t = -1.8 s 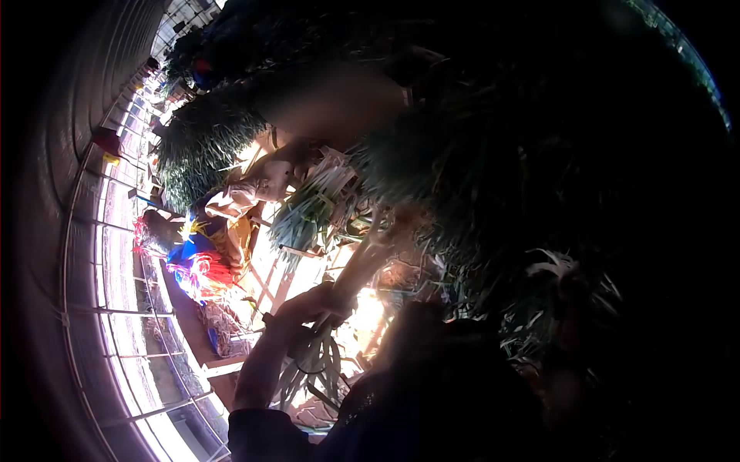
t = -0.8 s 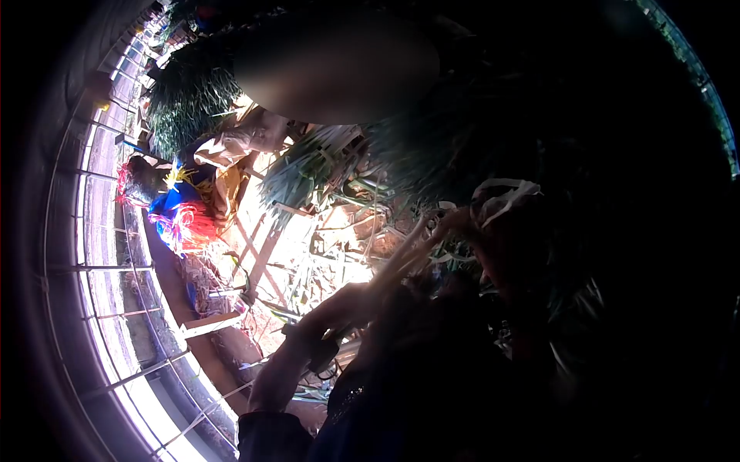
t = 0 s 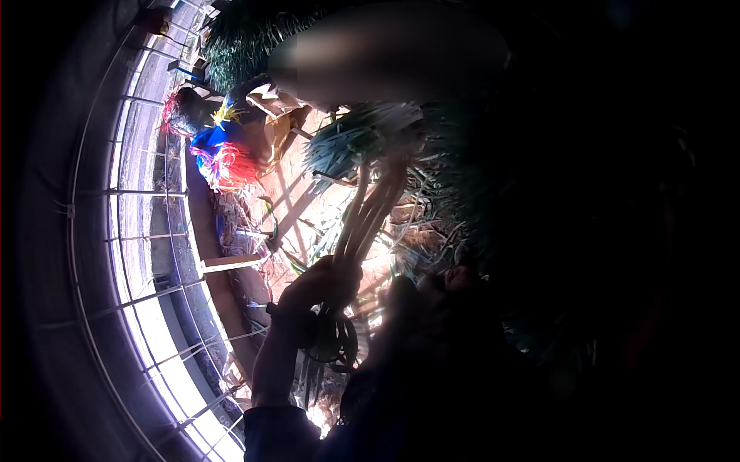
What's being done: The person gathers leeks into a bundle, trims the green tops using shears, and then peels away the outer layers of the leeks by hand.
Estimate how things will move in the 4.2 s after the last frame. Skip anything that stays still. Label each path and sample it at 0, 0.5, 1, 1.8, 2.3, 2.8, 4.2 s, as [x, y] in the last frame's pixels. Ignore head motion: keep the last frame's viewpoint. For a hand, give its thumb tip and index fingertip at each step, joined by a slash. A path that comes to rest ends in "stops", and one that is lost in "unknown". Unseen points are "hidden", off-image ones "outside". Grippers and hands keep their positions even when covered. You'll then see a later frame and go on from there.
bunch of peeled leeks: [350, 248] [430, 210] [404, 190] [334, 137] [366, 124] [366, 121] [372, 129]
left hand: [329, 270]/[350, 272] [429, 245]/[434, 244] [392, 215]/[392, 209] [321, 138]/[323, 135] [356, 125]/[356, 120] [353, 119]/[352, 114] [358, 129]/[358, 126]
right hand: [651, 171]/[665, 155] [437, 173]/[414, 172] [417, 144]/[406, 149] [340, 112]/[341, 116] [385, 97]/[383, 103] [382, 97]/[384, 100] [390, 104]/[392, 109]

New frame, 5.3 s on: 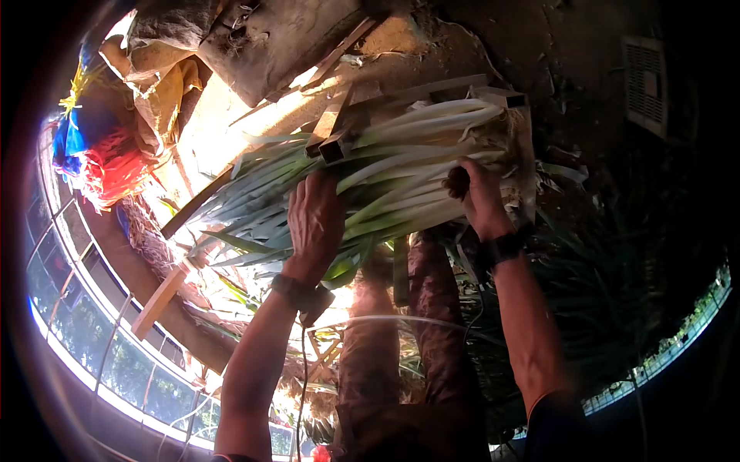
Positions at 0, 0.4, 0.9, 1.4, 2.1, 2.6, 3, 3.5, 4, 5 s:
large bundle of unpeeled leeks: hidden hidden hidden hidden [576, 299] [576, 299] [576, 299] [584, 307] [594, 322] [570, 265]
left hand: [339, 194]/[339, 185] [289, 201]/[292, 193] [280, 160]/[278, 146] [341, 177]/[344, 156] outside [509, 442]/[512, 433] [579, 387]/[582, 381] [575, 391]/[582, 378] outside/[542, 455] [594, 299]/[594, 288]
right hand: [464, 155]/[456, 163] [463, 117]/[455, 128] [452, 104]/[451, 110] [444, 121]/[445, 114] [480, 373]/[484, 349] [496, 431]/[495, 420] [484, 421]/[488, 415] [512, 430]/[508, 424] [534, 441]/[539, 433] [540, 387]/[548, 381]

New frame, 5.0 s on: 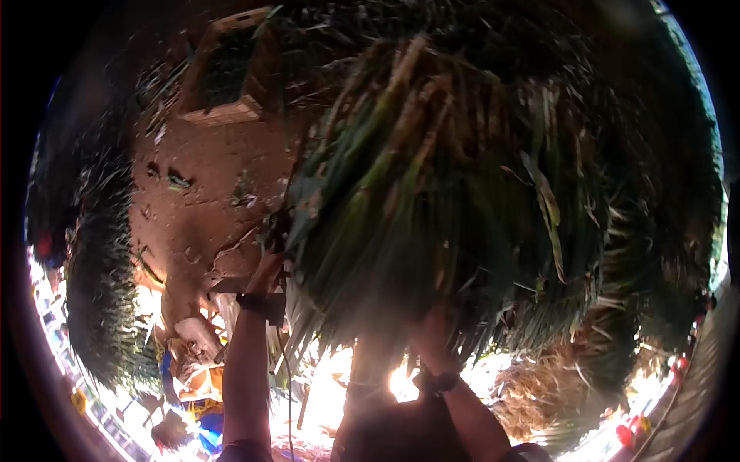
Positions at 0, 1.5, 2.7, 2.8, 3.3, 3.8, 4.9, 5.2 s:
large bundle of unpeeled leeks: [376, 191] [356, 209] stops
small clump of muddy leeks: hidden [485, 219] [485, 219] [487, 216] [518, 232] [492, 242] hidden hidden
single leek: hidden hidden hidden hidden hidden hidden [546, 268] [559, 250]
left hand: [288, 259]/[288, 251] [530, 369]/[530, 336] [491, 414]/[474, 397] [499, 416]/[478, 395] [461, 425]/[441, 403] [458, 414]/[445, 397] [532, 396]/[523, 369] [571, 386]/[568, 355]
right hand: [399, 318]/[430, 290] [592, 295]/[601, 270] [486, 257]/[497, 220] [490, 243]/[496, 210] [555, 249]/[540, 212] [508, 282]/[509, 267] [573, 304]/[568, 287] [583, 297]/[580, 268]

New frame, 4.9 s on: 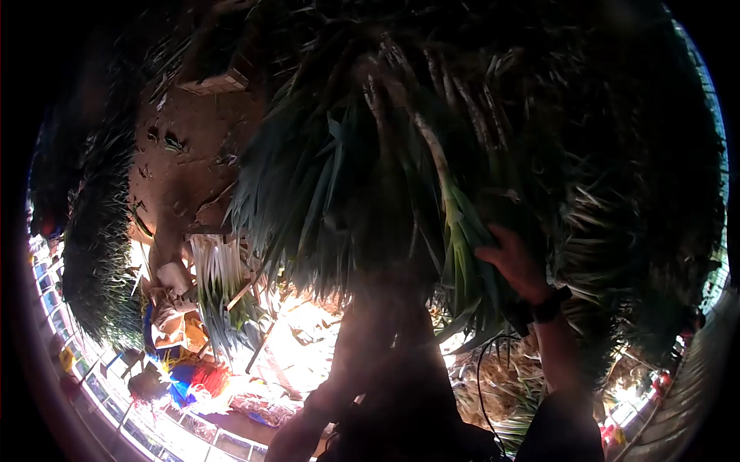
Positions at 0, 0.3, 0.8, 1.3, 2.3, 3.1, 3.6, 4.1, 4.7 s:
small metal hand tool: hidden [457, 288] [463, 205] [462, 209] [460, 216] [292, 250] hidden hidden [418, 184]
single leek: [451, 208] [472, 195] [475, 186] [461, 197] [489, 236] [330, 179] [314, 188] stops
single leek: hidden hidden hidden hidden hidden [384, 161] [388, 182] [433, 209] [455, 205]
left hand: [405, 332]/[394, 296] [461, 337]/[450, 294] [473, 230]/[458, 203] [462, 321]/[438, 278] [468, 254]/[448, 218] [309, 319]/[282, 274] [369, 334]/[351, 295] [410, 331]/[399, 290] [432, 210]/[420, 188]
right hand: [477, 248]/[475, 231] [496, 246]/[497, 215] [492, 236]/[508, 194] [467, 220]/[477, 200] [486, 283]/[493, 256] [321, 216]/[333, 192] [383, 200]/[403, 175] [437, 240]/[442, 220] [468, 241]/[461, 220]

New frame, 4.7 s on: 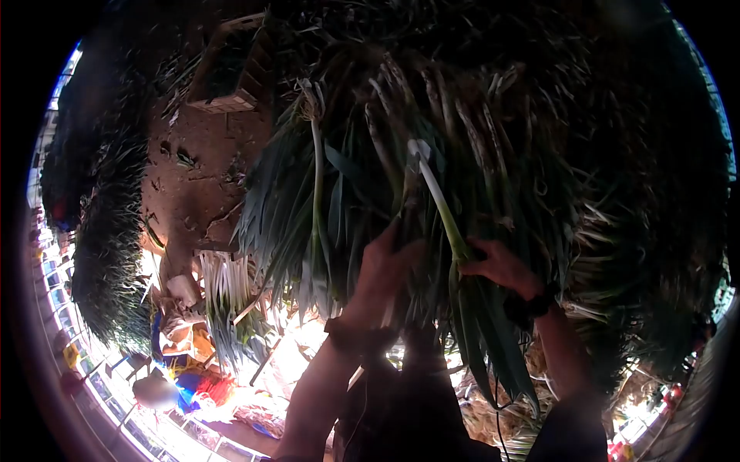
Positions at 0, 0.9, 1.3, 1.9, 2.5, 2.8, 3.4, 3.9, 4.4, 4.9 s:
small metal hand tool: [408, 214] [344, 230] [397, 252] [448, 268] [447, 302] [451, 338] [452, 205] [367, 283] [358, 281] [452, 304]
single leek: [452, 231] [329, 211] stops
single thick leek: hidden [423, 134] [439, 177] [467, 239] [471, 244] [474, 245] [469, 247] [422, 222] [318, 216] [318, 216]
single leek: hidden hidden hidden hidden hidden hidden hidden hidden [477, 193] [482, 233]
left hand: [420, 241]/[412, 217] [350, 304]/[324, 260] [399, 319]/[375, 277] [452, 306]/[432, 267] [435, 339]/[421, 306] [443, 376]/[440, 336] [458, 233]/[446, 215] [363, 350]/[345, 301] [365, 342]/[346, 305] [440, 366]/[424, 317]
right hand: [461, 268]/[456, 247] [421, 145]/[440, 118] [439, 194]/[451, 177] [475, 304]/[486, 279] [487, 303]/[487, 281] [482, 302]/[501, 258] [475, 302]/[483, 285] [430, 313]/[438, 290] [422, 248]/[434, 229] [483, 248]/[493, 238]

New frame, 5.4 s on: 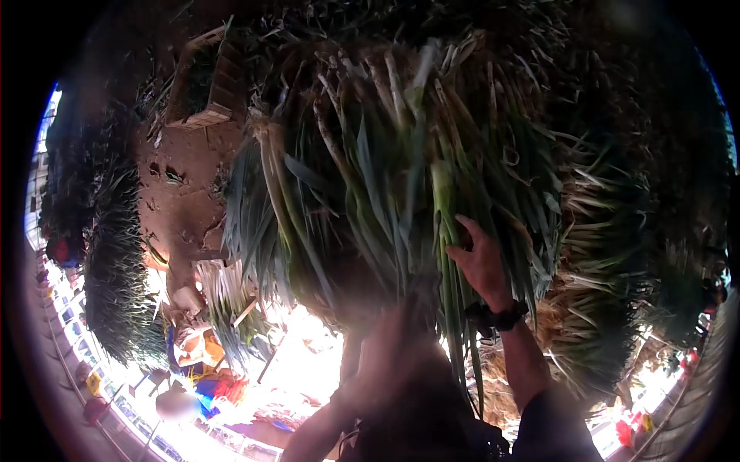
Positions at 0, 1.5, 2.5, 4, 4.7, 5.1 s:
small metal hand tool: [423, 291] [368, 254] [408, 272] [444, 199] [405, 263] [336, 255]
single leek: [445, 208] [400, 244] [286, 235] stops
single thin leek: hidden hidden [458, 178] [445, 222] [639, 194] hidden
left hand: [421, 338]/[412, 294] [353, 310]/[341, 259] [395, 332]/[388, 305] [444, 231]/[431, 205] [416, 327]/[388, 276] [369, 312]/[330, 272]
right hand: [451, 244]/[457, 223] [384, 354]/[383, 288] [458, 189]/[468, 169] [437, 242]/[449, 233] [636, 219]/[638, 201] [511, 178]/[522, 162]

